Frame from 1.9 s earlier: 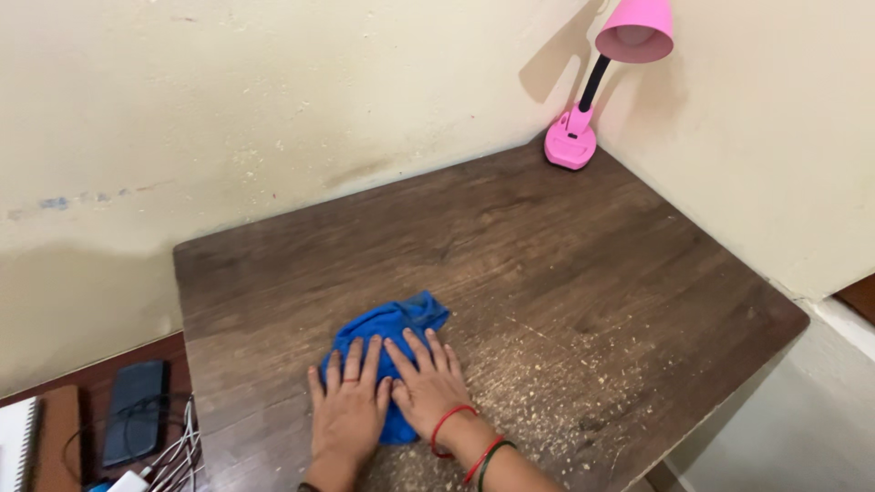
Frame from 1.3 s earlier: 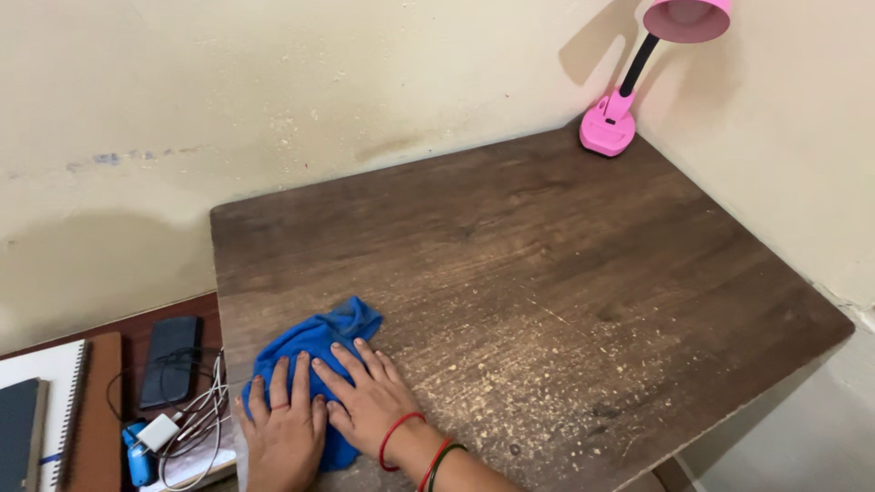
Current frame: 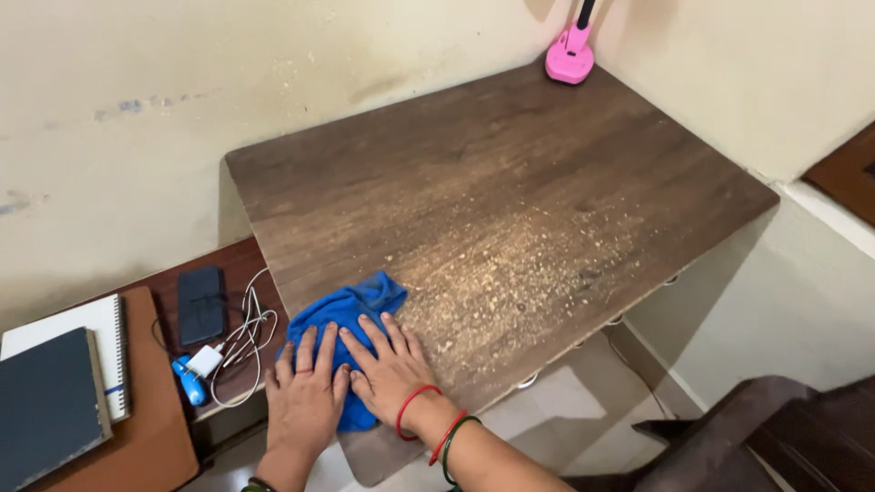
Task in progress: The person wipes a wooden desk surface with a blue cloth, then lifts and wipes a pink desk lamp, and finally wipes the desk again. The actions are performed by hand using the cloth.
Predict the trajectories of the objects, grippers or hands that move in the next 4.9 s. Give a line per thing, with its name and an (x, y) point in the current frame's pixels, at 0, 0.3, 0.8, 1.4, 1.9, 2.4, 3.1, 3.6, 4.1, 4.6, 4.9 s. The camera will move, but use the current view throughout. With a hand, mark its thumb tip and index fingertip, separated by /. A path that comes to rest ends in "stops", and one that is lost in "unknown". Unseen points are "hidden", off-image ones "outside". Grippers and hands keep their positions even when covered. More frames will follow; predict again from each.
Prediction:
blue cloth: (342, 342) (358, 370) (435, 361) (388, 384) (446, 355) (525, 302) (537, 273) (518, 299) (515, 299) (518, 301) (527, 290)
left hand: (347, 371)/(331, 327) (367, 399)/(353, 354) (448, 386)/(430, 342) (396, 420)/(380, 373) (457, 387)/(439, 342) (528, 329)/(520, 287) (534, 298)/(532, 259) (513, 318)/(502, 271) (513, 319)/(501, 273) (513, 322)/(503, 277) (515, 352)/(520, 322)
right hand: (353, 377)/(345, 329) (375, 408)/(367, 358) (455, 397)/(447, 348) (403, 426)/(396, 370) (465, 395)/(456, 348) (538, 333)/(538, 295) (541, 300)/(546, 266) (560, 290)/(561, 271) (571, 296)/(569, 290) (578, 315)/(581, 310) (545, 373)/(547, 369)

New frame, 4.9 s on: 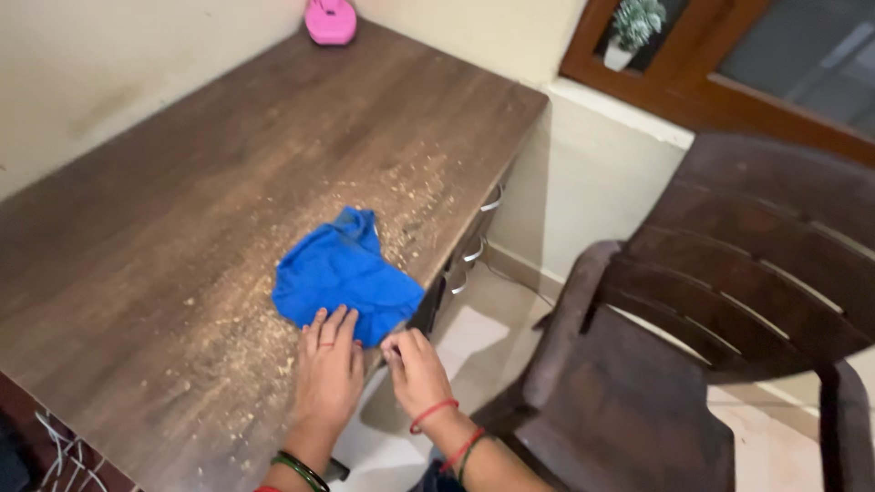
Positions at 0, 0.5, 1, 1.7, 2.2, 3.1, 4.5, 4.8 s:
blue cloth: (344, 280) (344, 280) (344, 280) (344, 280) (344, 280) (345, 278) (333, 176) (329, 163)
wide desk drawer with metal handle: (395, 357) (395, 357) (389, 351) (401, 372) (412, 376) hidden hidden hidden
left hand: (356, 344)/(351, 313) (354, 370)/(356, 338) (354, 372)/(357, 339) (354, 369)/(357, 334) (355, 365)/(357, 333) (330, 328)/(315, 294) (329, 208)/(310, 179) (323, 193)/(304, 166)
right hand: (388, 351)/(389, 346) (395, 400)/(385, 386) (395, 381)/(390, 376) (419, 375)/(416, 368) (438, 360)/(444, 340) (353, 314)/(359, 272) (328, 191)/(330, 169) (324, 177)/(325, 156)

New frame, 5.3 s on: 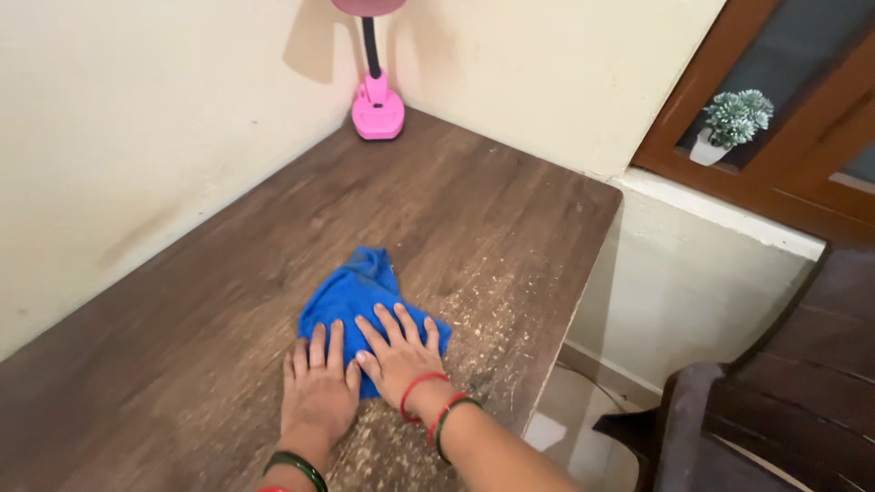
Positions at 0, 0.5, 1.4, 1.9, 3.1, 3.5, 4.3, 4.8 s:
blue cloth: (366, 317) (359, 433) (336, 364) (371, 259) (562, 322) (557, 352) (463, 369) (472, 289)
left hand: (356, 363)/(334, 322) (356, 488)/(329, 435) (343, 407)/(310, 365) (365, 294)/(348, 259) (543, 353)/(567, 313) (534, 368)/(548, 355) (451, 415)/(447, 375) (460, 330)/(452, 294)
right hand: (362, 358)/(361, 320) outside/(354, 443) (339, 402)/(333, 363) (368, 288)/(369, 258) (565, 357)/(570, 330) (566, 377)/(565, 354) (455, 411)/(459, 368) (465, 311)/(466, 281)

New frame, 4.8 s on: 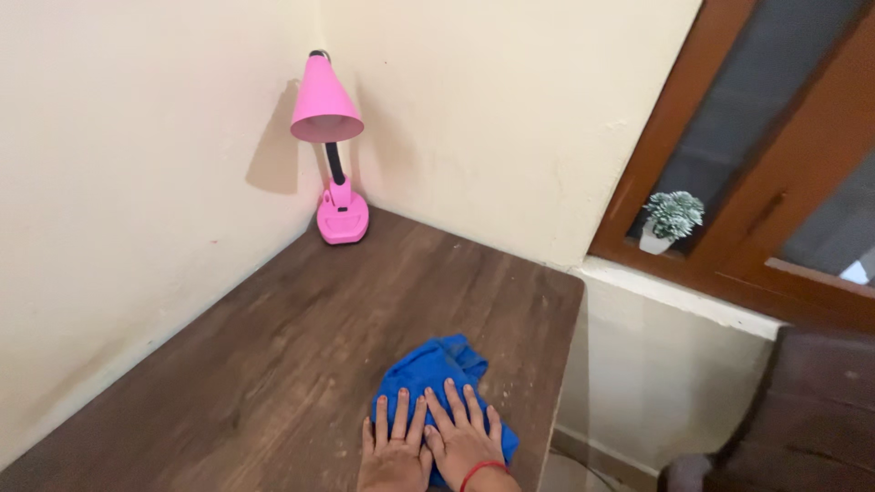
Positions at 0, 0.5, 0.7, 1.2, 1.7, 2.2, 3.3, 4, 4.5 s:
blue cloth: (437, 399) (436, 293) (436, 270) (471, 259) (541, 288) (532, 355) outside outside outside
left hand: (428, 445)/(418, 403) (437, 320)/(424, 294) (441, 295)/(423, 273) (475, 286)/(464, 261) (537, 313)/(535, 290) (521, 403)/(521, 363) outside outside outside/(288, 480)
right hand: (430, 431)/(430, 393) (434, 313)/(430, 290) (435, 288)/(429, 268) (474, 277)/(472, 257) (536, 313)/(542, 289) (521, 394)/(531, 360) outside outside outside/(316, 480)

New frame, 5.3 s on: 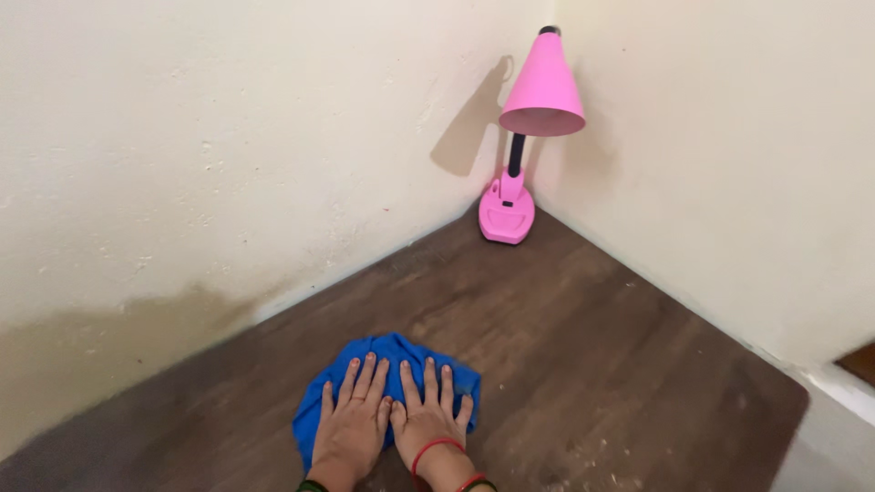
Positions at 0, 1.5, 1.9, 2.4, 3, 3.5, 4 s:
blue cloth: (383, 392) (315, 440) (400, 414) (490, 361) (502, 307) (493, 296) (488, 319)
pink desk lamp: (526, 139) (526, 139) (526, 139) (526, 139) (526, 139) (524, 146) (513, 174)
left hand: (386, 402)/(382, 362) (303, 427)/(301, 426) (375, 384)/(384, 374) (460, 377)/(456, 349) (463, 299)/(451, 276) (457, 300)/(446, 275) (448, 306)/(447, 280)
right hand: (395, 407)/(406, 365) (330, 440)/(343, 403) (390, 414)/(407, 367) (486, 369)/(507, 318) (485, 285)/(506, 230) (474, 271)/(495, 226) (475, 304)/(479, 268)

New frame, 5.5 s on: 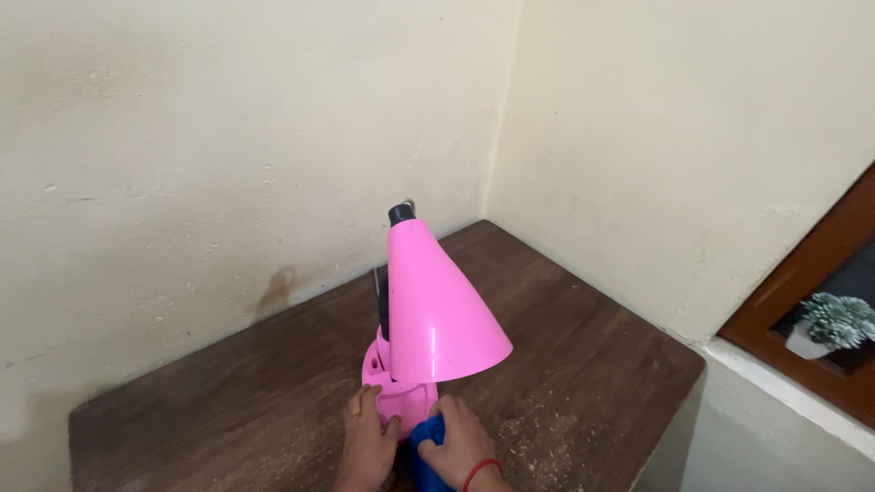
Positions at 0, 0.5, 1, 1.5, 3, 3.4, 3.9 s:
blue cloth: (428, 454) (454, 427) stops
pink desk lamp: (427, 328) (422, 329) (413, 326) (413, 325) (405, 323) stops
left hand: (395, 420)/(378, 386) (400, 430)/(376, 380) (405, 439)/(380, 385) (402, 435)/(374, 387) (400, 432)/(374, 398) (401, 427)/(376, 395) (385, 385)/(385, 372)
right hand: (424, 442)/(433, 414) (476, 305)/(450, 303) (453, 278)/(437, 292) (445, 271)/(419, 296) (446, 297)/(420, 284) (465, 276)/(417, 278) (407, 417)/(428, 371)

